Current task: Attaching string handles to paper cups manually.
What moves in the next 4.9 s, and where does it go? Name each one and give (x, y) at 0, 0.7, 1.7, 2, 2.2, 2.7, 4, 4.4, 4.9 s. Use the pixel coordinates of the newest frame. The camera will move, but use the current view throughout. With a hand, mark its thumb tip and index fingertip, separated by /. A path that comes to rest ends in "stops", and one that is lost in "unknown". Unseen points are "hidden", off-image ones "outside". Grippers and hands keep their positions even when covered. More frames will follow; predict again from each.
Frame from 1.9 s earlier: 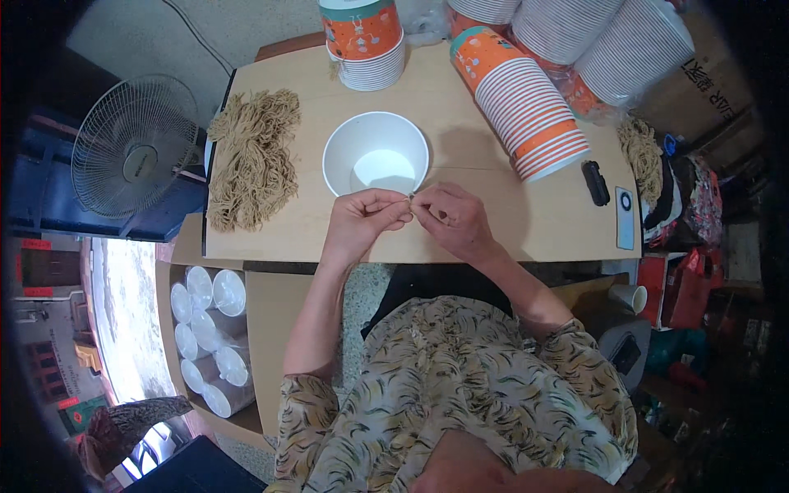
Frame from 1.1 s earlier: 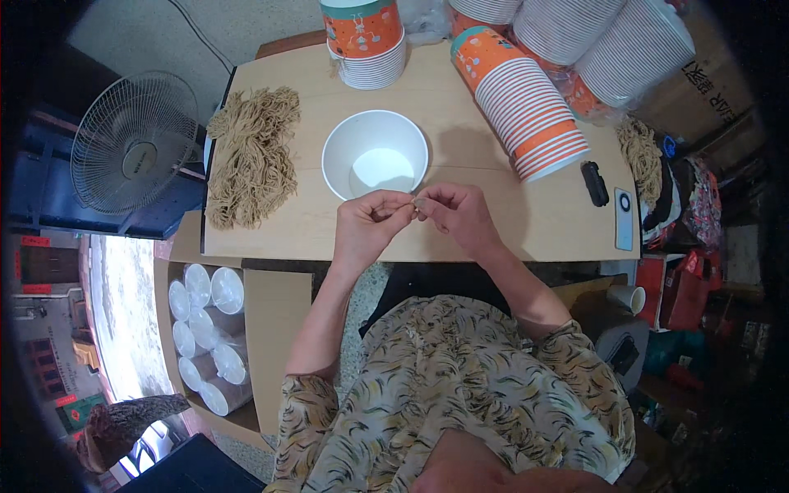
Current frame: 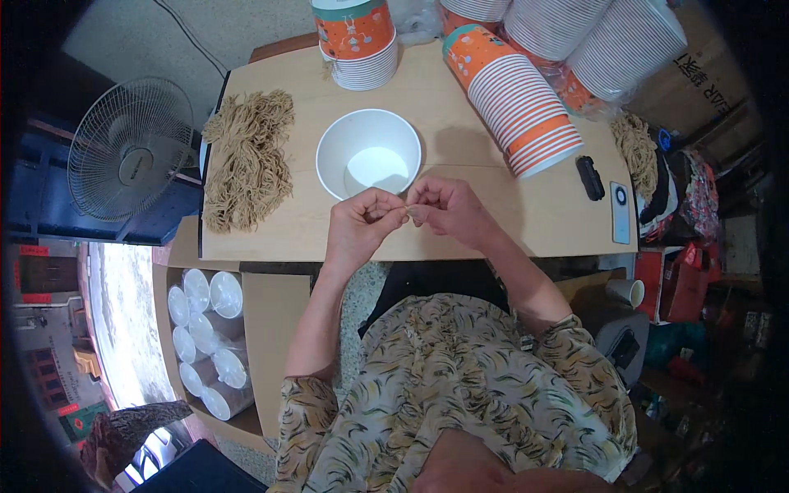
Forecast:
piece of tan twine: (409, 210) (411, 210) (413, 202) (412, 202) (412, 200) (413, 197) (437, 202) (462, 169) (448, 155)
left hand: (403, 212)/(402, 206) (402, 211)/(400, 206) (407, 209)/(409, 197) (402, 204)/(405, 202) (402, 205)/(405, 202) (400, 204)/(407, 197) (395, 207)/(394, 198) (352, 208)/(349, 187) (422, 182)/(429, 171)
right hand: (411, 211)/(411, 207) (420, 202)/(414, 203) (417, 198)/(414, 205) (418, 197)/(415, 204) (422, 194)/(418, 198) (426, 189)/(422, 193) (469, 205)/(469, 205) (499, 176)/(492, 169) (483, 178)/(464, 158)

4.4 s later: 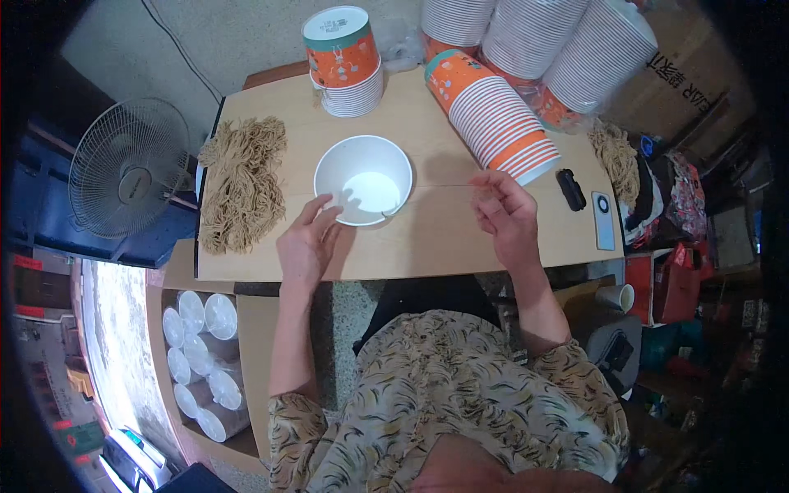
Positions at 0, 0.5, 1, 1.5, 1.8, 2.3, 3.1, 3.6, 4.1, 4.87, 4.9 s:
paper cup with white interior: (362, 180) (350, 169) (350, 169) (350, 169) (350, 169) (350, 169) (352, 164) (355, 179) (368, 202) stops
piece of tan twine: (444, 186) (430, 174) (441, 179) (412, 206) (409, 203) (413, 205) (353, 186) (397, 168) (404, 192) stops
left hand: (343, 227)/(340, 208) (407, 201)/(414, 191) (395, 240)/(401, 241) (408, 248)/(406, 242) (398, 244)/(397, 241) (392, 239)/(392, 238) (342, 216)/(343, 203) (341, 231)/(345, 222) (360, 260)/(363, 245) (366, 256)/(366, 245) (365, 255)/(365, 245)
right hand: (478, 191)/(472, 185) (463, 193)/(444, 175) (473, 196)/(455, 183) (415, 243)/(408, 238) (417, 244)/(418, 238) (423, 239)/(424, 237) (368, 258)/(368, 251) (400, 216)/(402, 210) (393, 234)/(395, 230) stops

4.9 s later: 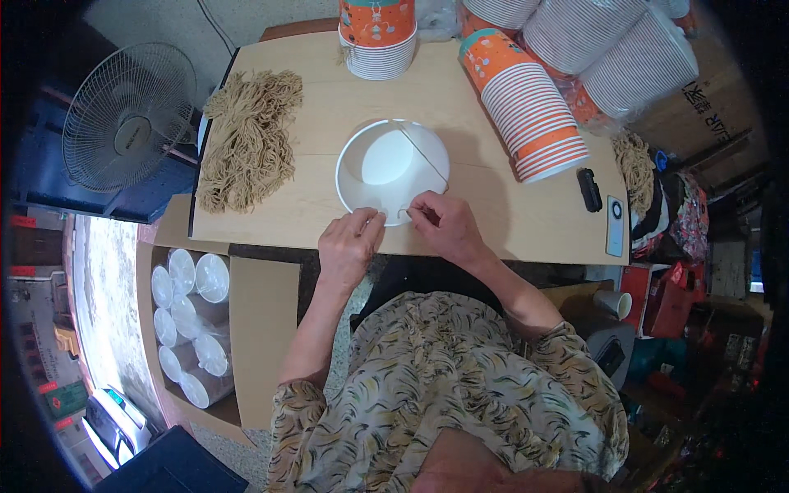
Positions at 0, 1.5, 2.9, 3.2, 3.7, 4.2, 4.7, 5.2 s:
paper cup with white interior: (392, 171) (386, 175) (383, 171) (384, 171) (372, 157) (369, 154) (355, 142) (355, 142)
piece of tan twine: (432, 164) (422, 168) (419, 163) (419, 163) (412, 184) (408, 190) (396, 191) (392, 191)
left hand: (379, 228)/(381, 216) (386, 234)/(397, 211) (383, 230)/(400, 205) (382, 226)/(400, 212) (376, 213)/(393, 198) (376, 209)/(388, 195) (388, 295)/(375, 276) (396, 306)/(418, 286)
right hand: (412, 213)/(416, 209) (416, 214)/(421, 213) (417, 206)/(423, 206) (416, 211)/(418, 206) (423, 208)/(424, 198) (409, 227)/(408, 226) (439, 237)/(438, 237) (428, 242)/(429, 239)

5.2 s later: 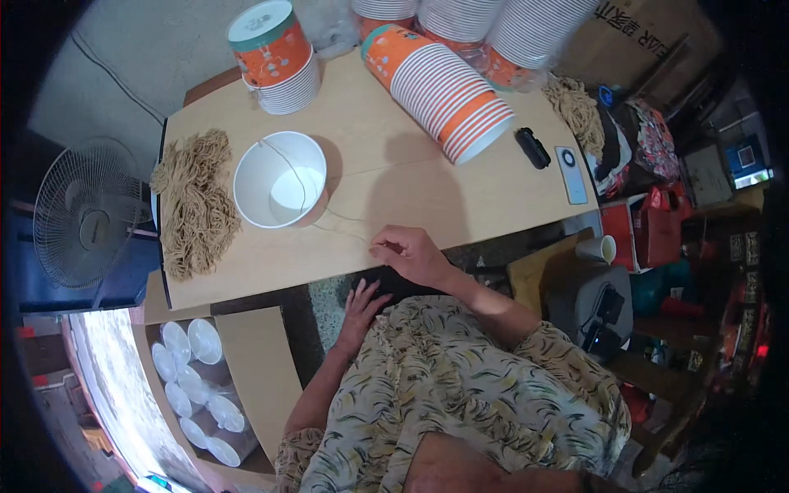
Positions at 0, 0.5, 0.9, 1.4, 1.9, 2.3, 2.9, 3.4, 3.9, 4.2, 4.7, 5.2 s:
paper cup with white interior: (281, 180) (281, 180) (280, 176) (301, 171) (309, 169) (280, 185) (280, 185) (280, 185) (280, 185) (280, 185) (300, 185) (310, 183)
piece of tan twine: (328, 214) (331, 211) (322, 217) (332, 213) (336, 194) (322, 167) (326, 179) (326, 185) (330, 179) (332, 183) (331, 188) (334, 189)
left hand: (376, 320)/(389, 294) (379, 314)/(386, 295) (281, 223)/(282, 222) (322, 213)/(321, 211) (326, 211)/(324, 214) (316, 184)/(320, 189) (318, 205)/(324, 210) (312, 209)/(325, 213) (313, 215)/(321, 215) (318, 218)/(320, 212) stops
right hand: (376, 252)/(377, 249) (381, 246)/(380, 244) (380, 240)/(382, 234) (357, 239)/(358, 232) (347, 212)/(345, 204) (347, 217)/(341, 212) (334, 188)/(337, 191) (330, 188)/(334, 189) (320, 193)/(321, 195) (319, 195)/(321, 201) (318, 201)/(320, 207) (322, 204)/(330, 209)

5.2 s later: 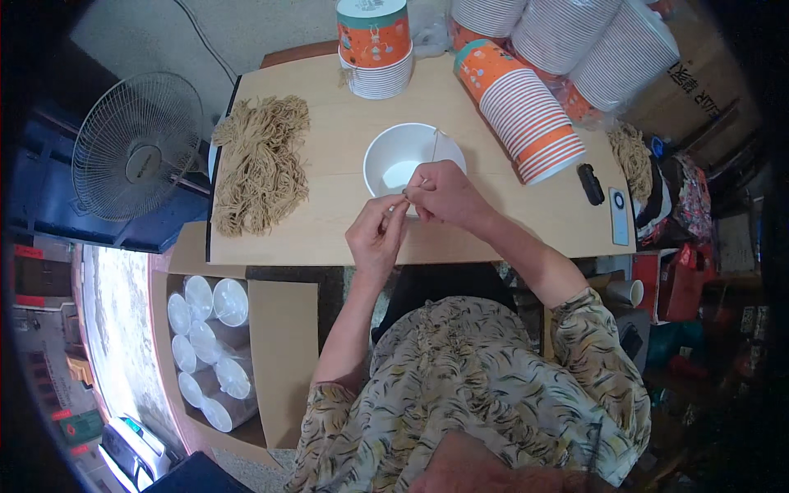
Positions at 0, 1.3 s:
piece of tan twine: (422, 181) (416, 196)

